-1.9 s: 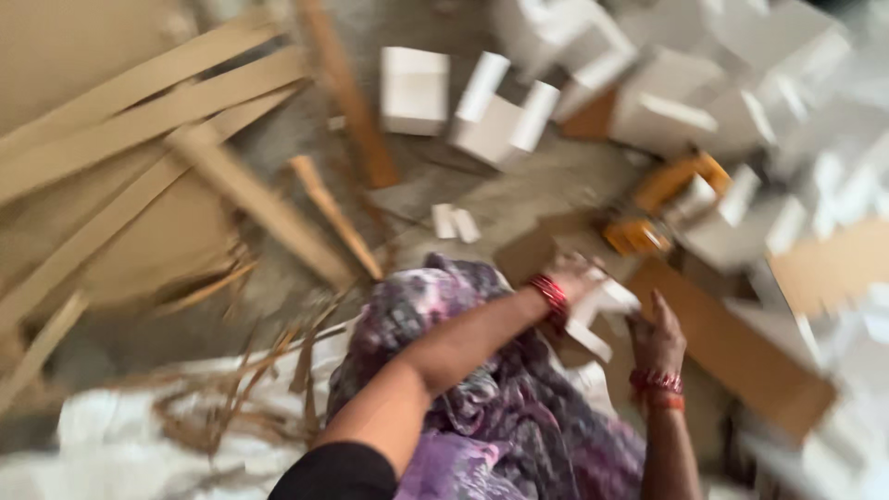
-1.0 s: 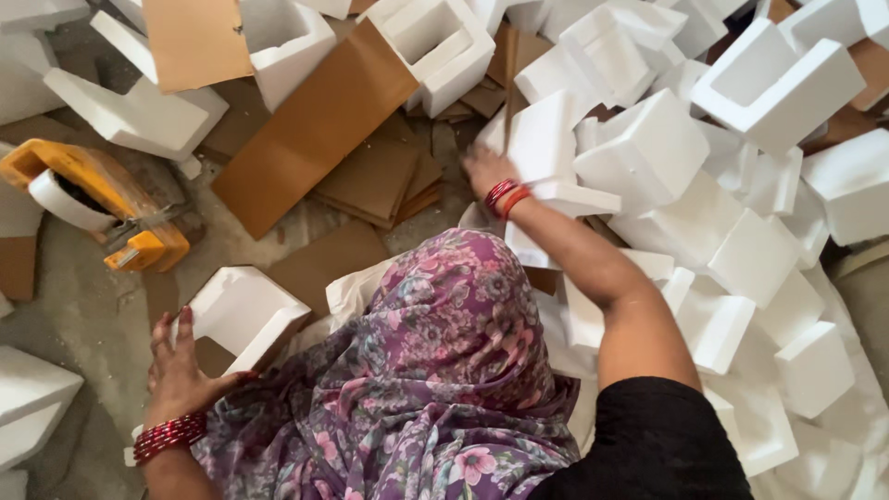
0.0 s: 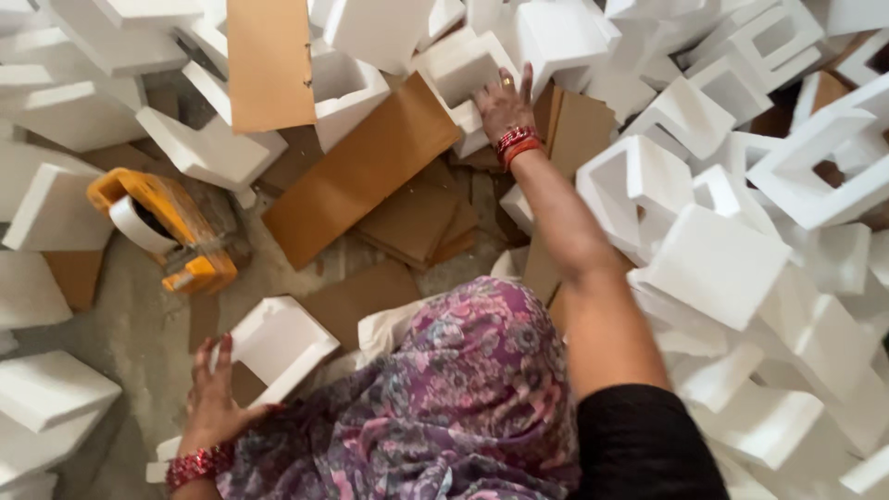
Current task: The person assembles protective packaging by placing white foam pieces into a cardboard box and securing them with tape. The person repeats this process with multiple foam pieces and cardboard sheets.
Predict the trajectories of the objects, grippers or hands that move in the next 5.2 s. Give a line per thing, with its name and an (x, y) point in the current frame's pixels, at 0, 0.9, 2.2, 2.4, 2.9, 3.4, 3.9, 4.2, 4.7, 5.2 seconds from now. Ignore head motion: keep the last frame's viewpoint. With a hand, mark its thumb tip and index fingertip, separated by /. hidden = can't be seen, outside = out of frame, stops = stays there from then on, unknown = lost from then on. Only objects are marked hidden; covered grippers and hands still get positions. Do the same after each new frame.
U-shaped white foam piece: (278, 350) (274, 343) (269, 359) (270, 359) (266, 372) (261, 409) (299, 400) (320, 395) (312, 394) (296, 375)
brown cardboard sheet: hidden hidden (520, 224) (521, 220) (296, 251) (255, 354) (283, 357) (290, 356) (288, 366) (293, 379)
stack of cardboard sheets: (572, 153) (572, 153) (535, 194) (532, 188) (532, 242) stops
long brown cardboard strip: (361, 169) (339, 176) (335, 296) stops
hollow white foam piece: (465, 83) (399, 5) hidden hidden hidden hidden hidden hidden hidden hidden
left hand: (281, 411)/(224, 333) (281, 401)/(218, 331) (278, 417)/(219, 347) (280, 415)/(218, 346) (286, 425)/(228, 356) (272, 414)/(244, 368) (265, 385)/(226, 368) (261, 382)/(225, 369) (234, 392)/(216, 381) (238, 378)/(230, 383)
right hand: (496, 101)/(472, 77) (468, 150)/(455, 126) (498, 258)/(472, 233) (504, 259)/(491, 227) (354, 251)/(350, 243) (280, 358)/(282, 341) (300, 359)/(298, 346) (309, 350)/(309, 344) (312, 345)/(315, 343) (297, 356)/(306, 340)

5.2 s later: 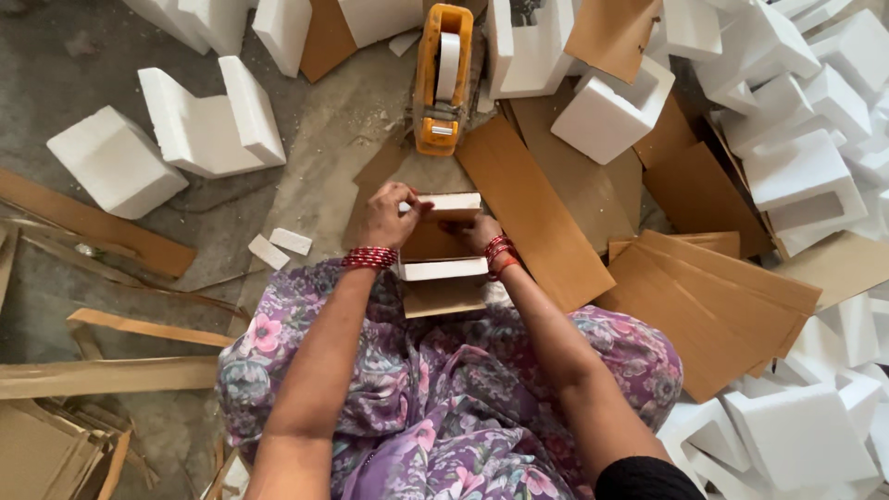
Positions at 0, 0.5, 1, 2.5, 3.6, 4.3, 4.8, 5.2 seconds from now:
U-shaped white foam piece: (442, 239) (440, 234) (437, 235) (426, 219) (424, 223) (423, 223) (425, 235) (431, 224)
brown cardboard sheet: (438, 240) (436, 237) (437, 239) (424, 225) (425, 226) (424, 225) (426, 238) (429, 224)
left hand: (426, 204)/(415, 202) (431, 205)/(426, 187) (425, 214)/(432, 191) (404, 195)/(423, 176) (398, 197)/(421, 180) (400, 196)/(413, 183) (402, 204)/(419, 189) (388, 195)/(406, 174)
right hand: (443, 227)/(451, 222) (453, 226)/(460, 223) (450, 214)/(451, 187) (437, 223)/(437, 226) (434, 132)/(429, 140) (434, 189)/(432, 181) (432, 213)/(441, 179) (466, 188)/(472, 167)

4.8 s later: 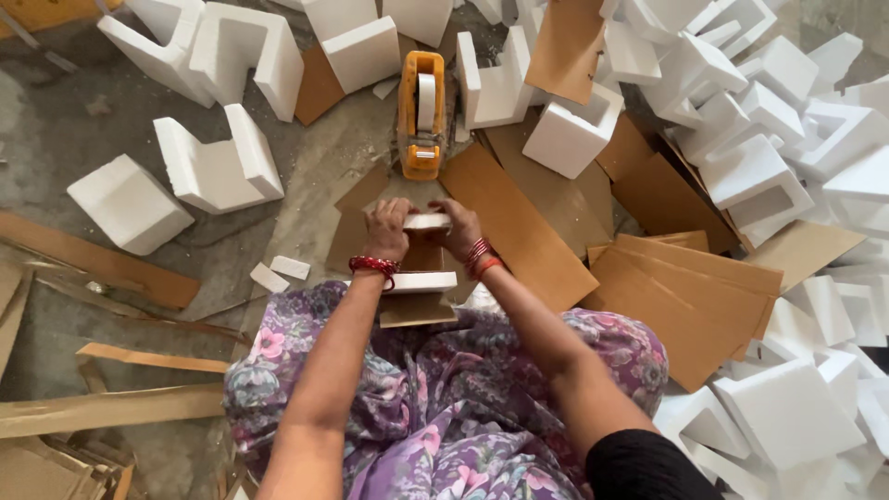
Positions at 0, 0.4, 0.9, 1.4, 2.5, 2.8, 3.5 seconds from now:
U-shaped white foam piece: (422, 251) (427, 242) (436, 238) (446, 244) (443, 237) (440, 241) (441, 249)
brown cardboard sheet: (424, 254) (425, 242) (435, 238) (437, 241) (432, 241) (437, 241) (437, 250)
left hand: (399, 224)/(414, 209) (386, 217)/(402, 197) (417, 212)/(423, 193) (413, 221)/(427, 197) (427, 222)/(430, 198) (414, 217)/(421, 207) (420, 230)/(418, 216)
right hand: (427, 232)/(433, 199) (456, 207)/(461, 188) (429, 140)/(430, 151) (434, 246)/(437, 256) (429, 235)/(427, 230) (434, 207)/(439, 207) (415, 184)/(425, 187)

